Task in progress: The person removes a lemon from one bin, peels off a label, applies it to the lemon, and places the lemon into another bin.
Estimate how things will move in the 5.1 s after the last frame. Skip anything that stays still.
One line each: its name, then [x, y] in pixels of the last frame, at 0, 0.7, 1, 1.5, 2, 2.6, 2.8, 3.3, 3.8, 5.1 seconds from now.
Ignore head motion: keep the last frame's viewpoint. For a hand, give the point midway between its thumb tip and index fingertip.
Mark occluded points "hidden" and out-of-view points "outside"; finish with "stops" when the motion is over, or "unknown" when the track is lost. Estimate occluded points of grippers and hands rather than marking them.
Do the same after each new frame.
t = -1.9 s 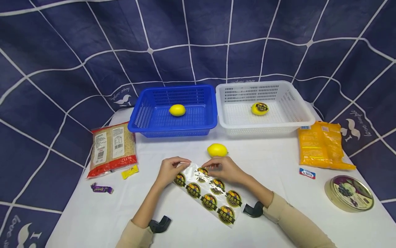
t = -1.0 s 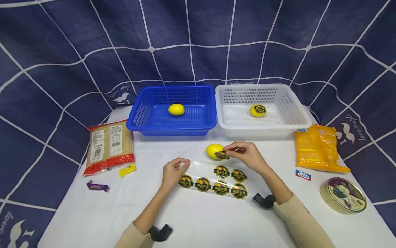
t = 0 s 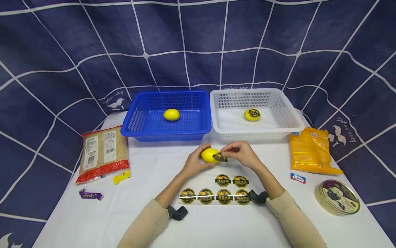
yellow lemon: [210, 156] [210, 157] [210, 157] [209, 157] [209, 156] [207, 152] [207, 151] [208, 152] [209, 152] [226, 123]
round black and gold sticker: [220, 158] [214, 157] [213, 157] [212, 157] [212, 157] [210, 151] [209, 151] [209, 152] [209, 151] [227, 123]
left hand: [211, 156] [211, 159] [211, 158] [210, 158] [210, 158] [207, 154] [206, 154] [207, 153] [206, 153] [225, 124]
right hand: [220, 154] [213, 153] [213, 153] [211, 152] [211, 152] [209, 152] [209, 153] [210, 153] [211, 153] [257, 122]

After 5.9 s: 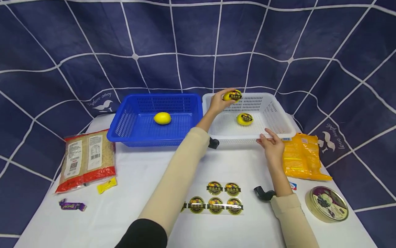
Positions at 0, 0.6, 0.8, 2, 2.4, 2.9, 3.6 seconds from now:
yellow lemon: [232, 96] [230, 114] stops
round black and gold sticker: [235, 96] [231, 113] [232, 115] [230, 112] [227, 116] stops
left hand: [234, 94] [232, 112] [231, 115] [228, 109] [229, 108] [153, 117] [131, 135]
right hand: [264, 132] [263, 131] [262, 131] [262, 131] [262, 132] [243, 126] [160, 75]

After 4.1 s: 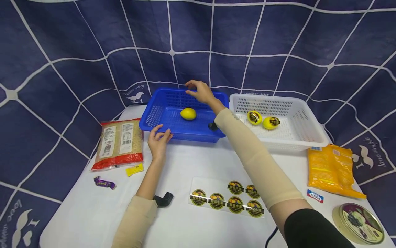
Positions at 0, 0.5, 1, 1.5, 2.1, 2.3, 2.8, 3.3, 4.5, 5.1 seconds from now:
yellow lemon: [188, 114] [188, 114] [188, 114] [187, 105] [185, 87] [203, 95] [237, 151] [230, 165] [227, 164] [228, 163]
left hand: [162, 128] [161, 129] [161, 129] [161, 128] [161, 127] [161, 127] [161, 127] [162, 128] [209, 176] [206, 180]
right hand: [182, 87] [180, 101] [184, 112] [183, 103] [183, 84] [201, 93] [237, 150] [228, 165] [229, 165] [234, 165]

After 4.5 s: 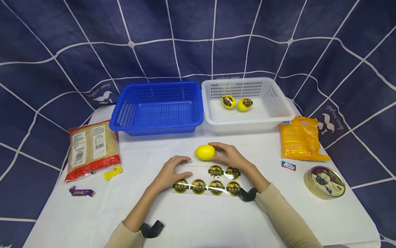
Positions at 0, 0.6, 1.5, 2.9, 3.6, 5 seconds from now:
round black and gold sticker: [215, 172] [215, 172] [216, 171] [221, 156] [207, 152] [207, 153]
left hand: [189, 167] [187, 171] [187, 168] [187, 154] [204, 153] [203, 154]
right hand: [208, 153] [212, 152] [214, 168] [222, 154] [208, 147] [206, 147]

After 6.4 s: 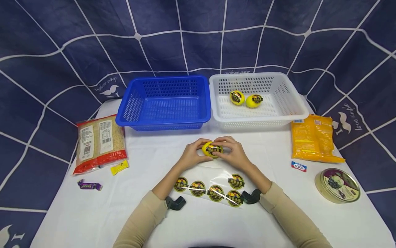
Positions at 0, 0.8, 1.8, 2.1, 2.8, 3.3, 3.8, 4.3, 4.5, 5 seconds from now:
right hand: [211, 150] [212, 151] [214, 150] [215, 151] [214, 150] [215, 149] [229, 135] [273, 119] [275, 116] [276, 115]

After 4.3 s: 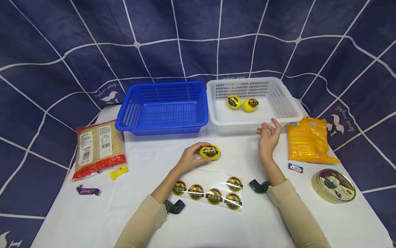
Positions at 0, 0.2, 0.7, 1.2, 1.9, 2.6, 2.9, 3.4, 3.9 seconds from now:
yellow lemon: [210, 152] [210, 153] [211, 155] [212, 155] [240, 89] [243, 107] stops
round black and gold sticker: [210, 151] [212, 152] [212, 154] [213, 154] [240, 89] [245, 107] [245, 107] [243, 107] [241, 105]
left hand: [208, 154] [208, 155] [211, 156] [211, 155] [239, 88] [244, 106] [244, 107] [243, 107] [240, 104]

